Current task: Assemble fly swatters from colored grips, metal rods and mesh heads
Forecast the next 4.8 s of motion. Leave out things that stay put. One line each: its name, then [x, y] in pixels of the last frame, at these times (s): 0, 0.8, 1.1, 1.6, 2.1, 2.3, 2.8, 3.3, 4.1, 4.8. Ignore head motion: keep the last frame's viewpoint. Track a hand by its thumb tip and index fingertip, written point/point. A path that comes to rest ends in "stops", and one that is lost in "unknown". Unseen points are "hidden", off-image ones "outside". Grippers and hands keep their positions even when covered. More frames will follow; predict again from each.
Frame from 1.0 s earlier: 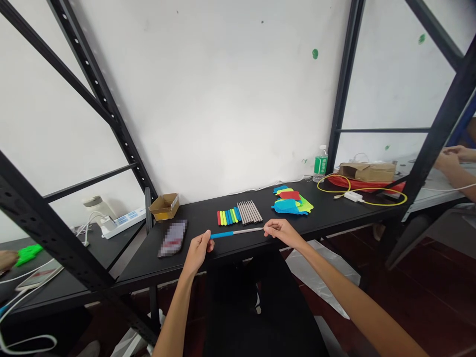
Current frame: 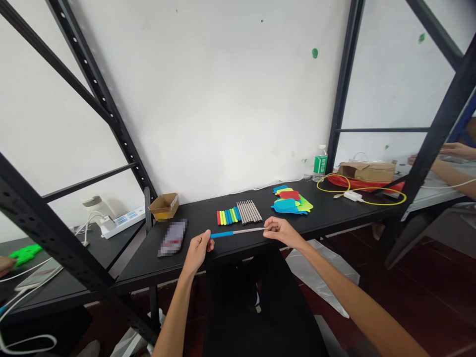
left hand: [210, 231]/[212, 247] [211, 231]/[214, 247] [211, 231]/[214, 247] [215, 234]/[217, 245] [218, 239]/[218, 236] [218, 240]/[218, 236] [219, 241]/[218, 237] [218, 236]/[219, 240] [219, 239]/[219, 239] [220, 242]/[219, 238]
right hand: [264, 234]/[266, 230] [264, 235]/[264, 230] [264, 231]/[265, 235] [266, 223]/[269, 239] stops

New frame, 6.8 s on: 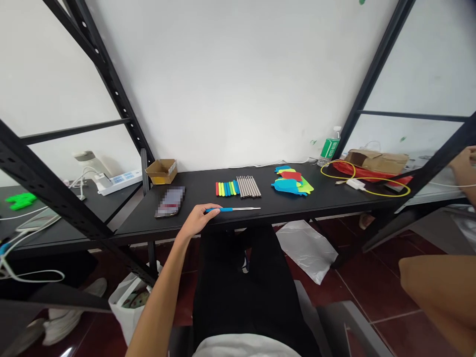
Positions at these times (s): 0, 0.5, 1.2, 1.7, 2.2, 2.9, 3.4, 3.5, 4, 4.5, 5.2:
metal rod with blue grip: [233, 209] [233, 209] [230, 206] [228, 206] [226, 203] stops
blue mesh swatter head: [286, 185] [286, 185] [286, 185] [286, 185] [286, 185] [283, 185] [289, 181] [290, 178] [270, 190] [266, 193] [266, 193]
left hand: [220, 210]/[222, 210] [219, 210]/[222, 210] [216, 208]/[219, 208] [214, 208]/[218, 207] [213, 206]/[217, 205] stops

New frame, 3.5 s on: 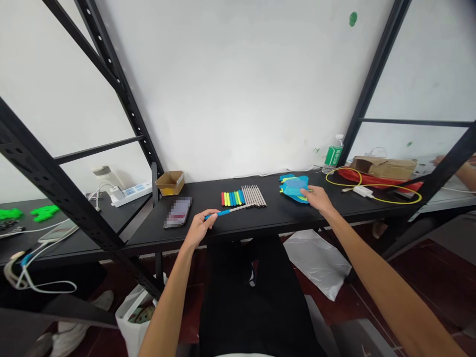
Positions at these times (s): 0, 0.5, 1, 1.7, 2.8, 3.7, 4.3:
blue mesh swatter head: [295, 187] [276, 199] [272, 202] [272, 203] [273, 202] stops
right hand: [300, 190]/[301, 191] [284, 205]/[283, 207] [281, 208]/[280, 209] [281, 208]/[280, 210] [283, 207]/[280, 209] [282, 207]/[279, 209] [287, 202]/[279, 201]

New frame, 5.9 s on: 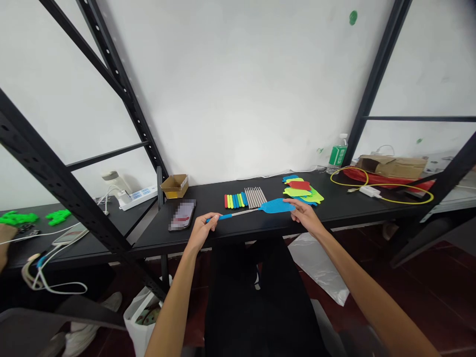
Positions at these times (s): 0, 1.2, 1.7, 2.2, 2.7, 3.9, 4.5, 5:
right hand: [289, 208]/[282, 201] [288, 211]/[286, 195] [287, 212]/[283, 205] [285, 209]/[284, 208] [288, 210]/[283, 201] [287, 209]/[283, 199] [286, 208]/[285, 211] [288, 208]/[283, 197]

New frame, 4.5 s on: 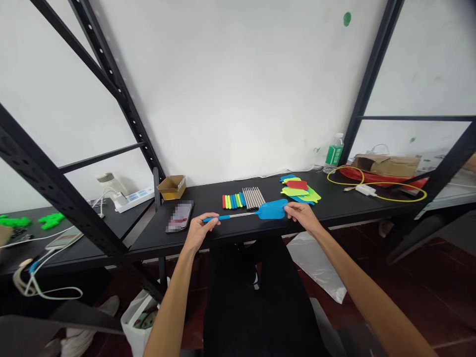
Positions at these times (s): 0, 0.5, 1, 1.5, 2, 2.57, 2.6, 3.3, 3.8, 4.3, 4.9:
metal rod with blue grip: [230, 216] [229, 215] [230, 216] [230, 217] [228, 216] [230, 218] [230, 217] [233, 218] [236, 220] [226, 207] [206, 205]
blue mesh swatter head: [272, 209] [271, 209] [271, 209] [272, 211] [271, 210] [272, 210] [272, 210] [272, 213] [276, 217] [264, 190] [203, 193]
left hand: [218, 220]/[218, 216] [215, 215]/[218, 216] [217, 218]/[219, 217] [217, 217]/[219, 217] [214, 214]/[218, 218] [216, 218]/[219, 218] [216, 218]/[219, 218] [219, 221]/[221, 219] [222, 225]/[224, 222] [214, 215]/[214, 212] [213, 215]/[208, 206]
right hand: [285, 207]/[283, 210] [286, 208]/[281, 197] [285, 209]/[282, 207] [285, 208]/[281, 205] [285, 210]/[279, 205] [284, 211]/[284, 215] [284, 211]/[284, 216] [283, 212]/[281, 210] [283, 211]/[279, 202] stops

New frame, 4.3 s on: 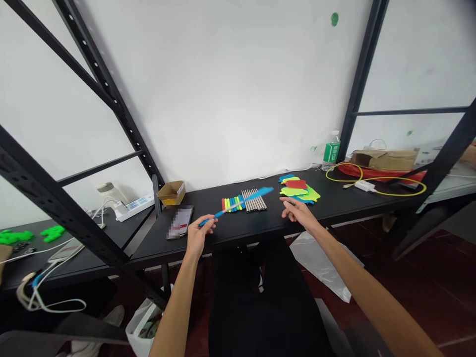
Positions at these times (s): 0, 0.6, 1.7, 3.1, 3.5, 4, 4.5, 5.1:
metal rod with blue grip: [223, 212] [204, 211] [209, 215] stops
blue mesh swatter head: [263, 191] [203, 198] [209, 197] stops
bare metal rod: hidden hidden [262, 199] [262, 199] [265, 197] [287, 205] [291, 204] [292, 203]
red grip: [223, 204] [223, 204] [223, 204] [220, 204] [214, 208] stops
left hand: [213, 220]/[214, 216] [213, 220]/[208, 210] [212, 229]/[221, 221] [233, 215]/[225, 207] [240, 224]/[232, 214] [244, 230]/[241, 221] [190, 247]/[215, 272] [190, 224]/[197, 225]
right hand: [284, 202]/[279, 199] [284, 202]/[279, 201] [283, 204]/[278, 204] [264, 202]/[266, 204] [265, 201]/[269, 204] [279, 206]/[281, 208] [284, 200]/[285, 204] [289, 198]/[279, 198]

